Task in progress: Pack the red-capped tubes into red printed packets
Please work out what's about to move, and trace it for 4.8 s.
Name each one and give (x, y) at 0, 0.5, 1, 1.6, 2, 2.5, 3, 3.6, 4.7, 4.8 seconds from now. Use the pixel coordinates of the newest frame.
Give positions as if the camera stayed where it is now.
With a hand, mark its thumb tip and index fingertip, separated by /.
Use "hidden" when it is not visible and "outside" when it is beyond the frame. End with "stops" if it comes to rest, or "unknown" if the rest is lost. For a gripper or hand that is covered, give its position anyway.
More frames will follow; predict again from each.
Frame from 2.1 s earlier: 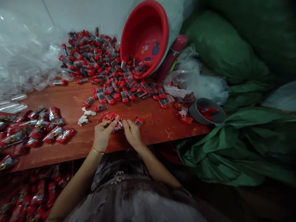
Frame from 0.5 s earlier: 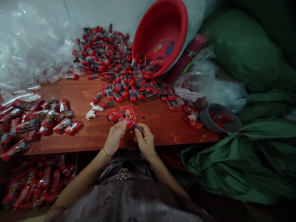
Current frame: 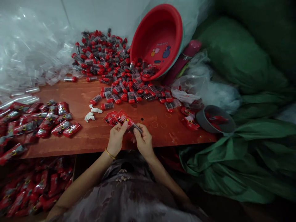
red-capped tube: (136, 127) (128, 123) hidden hidden hidden hidden hidden hidden hidden hidden
red printed packet: hidden hidden (119, 123) (117, 120) (121, 119) (122, 119) (127, 121) (126, 124) (124, 118) (124, 120)
red-capped tube: hidden hidden (162, 107) (142, 118) (142, 118) (142, 120) (140, 125) (140, 132) (132, 124) (130, 124)
left hand: (130, 124)/(130, 127) (131, 124)/(130, 128) (66, 113)/(79, 114) (120, 125)/(121, 121) (121, 120)/(121, 117) (123, 118)/(120, 121) (127, 121)/(125, 123) (129, 125)/(128, 126) (131, 122)/(130, 125) (128, 120)/(127, 123)
right hand: (134, 128)/(133, 127) (127, 128)/(130, 129) (161, 111)/(161, 106) (125, 126)/(126, 124) (126, 120)/(124, 124) (138, 123)/(136, 118) (137, 126)/(140, 124) (137, 133)/(137, 132) (132, 126)/(132, 126) (130, 128)/(129, 125)

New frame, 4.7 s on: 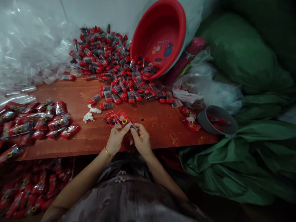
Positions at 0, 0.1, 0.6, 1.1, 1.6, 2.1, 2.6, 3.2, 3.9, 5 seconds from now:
red printed packet: (124, 120) (124, 121) (81, 114) hidden hidden hidden hidden hidden hidden hidden
red-capped tube: (132, 126) (130, 126) (82, 113) hidden hidden hidden hidden hidden hidden hidden
red printed packet: hidden hidden (118, 122) (116, 121) (116, 120) (115, 122) (121, 125) (124, 128) (122, 124) (66, 119)
red-capped tube: hidden hidden hidden (142, 111) (140, 126) (140, 126) (141, 131) (139, 138) (130, 133) (65, 119)
left hand: (131, 124)/(130, 127) (128, 121)/(127, 124) (86, 113)/(89, 116) (120, 124)/(117, 117) (116, 123)/(117, 119) (116, 123)/(115, 123) (122, 122)/(119, 125) (126, 125)/(124, 128) (129, 127)/(128, 128) (60, 115)/(76, 116)
right hand: (132, 128)/(132, 128) (130, 130)/(129, 127) (155, 96)/(159, 92) (142, 115)/(143, 106) (118, 125)/(120, 125) (122, 123)/(119, 128) (137, 132)/(145, 125) (149, 140)/(143, 138) (137, 134)/(133, 132) (125, 123)/(122, 116)

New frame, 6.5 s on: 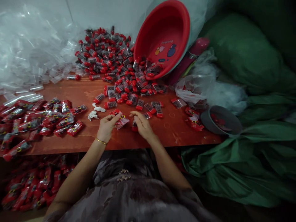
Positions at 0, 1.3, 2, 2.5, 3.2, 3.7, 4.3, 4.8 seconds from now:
red printed packet: (121, 121) (130, 128) (129, 121) (129, 122) (94, 119) hidden hidden hidden
red-capped tube: (135, 125) (138, 135) (135, 131) (135, 127) (94, 119) hidden hidden hidden
red-capped tube: (147, 116) (147, 116) (147, 116) (147, 116) (146, 117) (142, 124) (144, 122) (145, 121)
left hand: (123, 114)/(118, 119) (131, 122)/(128, 125) (134, 127)/(129, 124) (136, 126)/(134, 127) (99, 118)/(101, 121) (122, 123)/(120, 116) (123, 121)/(122, 114) (128, 120)/(124, 121)
right hand: (136, 117)/(130, 113) (139, 137)/(138, 141) (138, 132)/(135, 134) (136, 129)/(134, 132) (134, 122)/(135, 120) (139, 125)/(141, 120) (127, 120)/(124, 123) (138, 120)/(143, 120)

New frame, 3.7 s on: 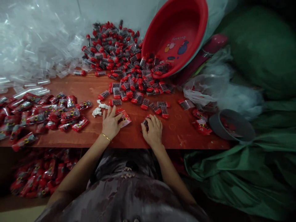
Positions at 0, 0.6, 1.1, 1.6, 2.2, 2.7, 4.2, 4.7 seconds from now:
red printed packet: (123, 118) (127, 117) (129, 120) (130, 119) (131, 122) (130, 120) hidden hidden
red-capped tube: (146, 123) (149, 121) (149, 121) (148, 128) (143, 131) (140, 126) hidden hidden
red-capped tube: (165, 112) (165, 112) (165, 112) (165, 112) (165, 112) (165, 112) (153, 118) (148, 118)
left hand: (126, 121)/(124, 114) (127, 120)/(126, 112) (132, 119)/(128, 119) (131, 118)/(129, 121) (138, 125)/(135, 123) (138, 125)/(136, 126) (123, 118)/(120, 111) (123, 120)/(123, 113)
right hand: (142, 124)/(145, 119) (131, 118)/(128, 121) (143, 120)/(147, 120) (148, 130)/(148, 129) (144, 132)/(143, 129) (141, 128)/(141, 127) (149, 122)/(156, 119) (127, 123)/(132, 117)

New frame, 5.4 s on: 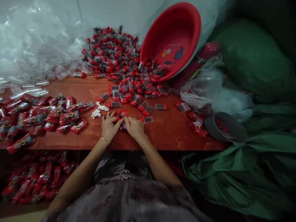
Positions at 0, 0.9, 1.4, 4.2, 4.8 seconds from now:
red printed packet: (123, 120) (130, 122) (128, 123) (135, 119) (136, 118)
red-capped tube: (147, 120) (147, 120) (147, 120) (142, 128) (142, 130)
left hand: (121, 120)/(120, 122) (132, 121)/(130, 120) (129, 118)/(127, 119) (139, 125)/(139, 129) (146, 123)/(144, 123)
right hand: (125, 118)/(126, 122) (132, 123)/(131, 130) (147, 121)/(149, 113) (140, 130)/(138, 130) (141, 133)/(138, 130)

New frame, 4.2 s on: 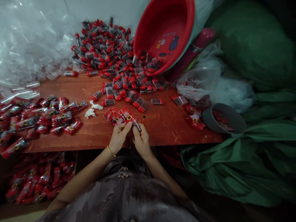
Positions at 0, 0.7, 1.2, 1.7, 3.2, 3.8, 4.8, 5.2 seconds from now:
red printed packet: (128, 117) (129, 116) (129, 116) (134, 121) hidden hidden hidden hidden
red-capped tube: (143, 107) (143, 107) (143, 107) (143, 107) (143, 107) (142, 116) (143, 119) (142, 120)
left hand: (132, 122)/(133, 127) (139, 120)/(138, 121) unknown
right hand: (134, 128)/(132, 127) (135, 131)/(132, 128) (133, 130)/(132, 129) (134, 131)/(134, 134) (134, 121)/(136, 113) (132, 122)/(134, 117) (129, 124)/(127, 121) (120, 119)/(120, 120)

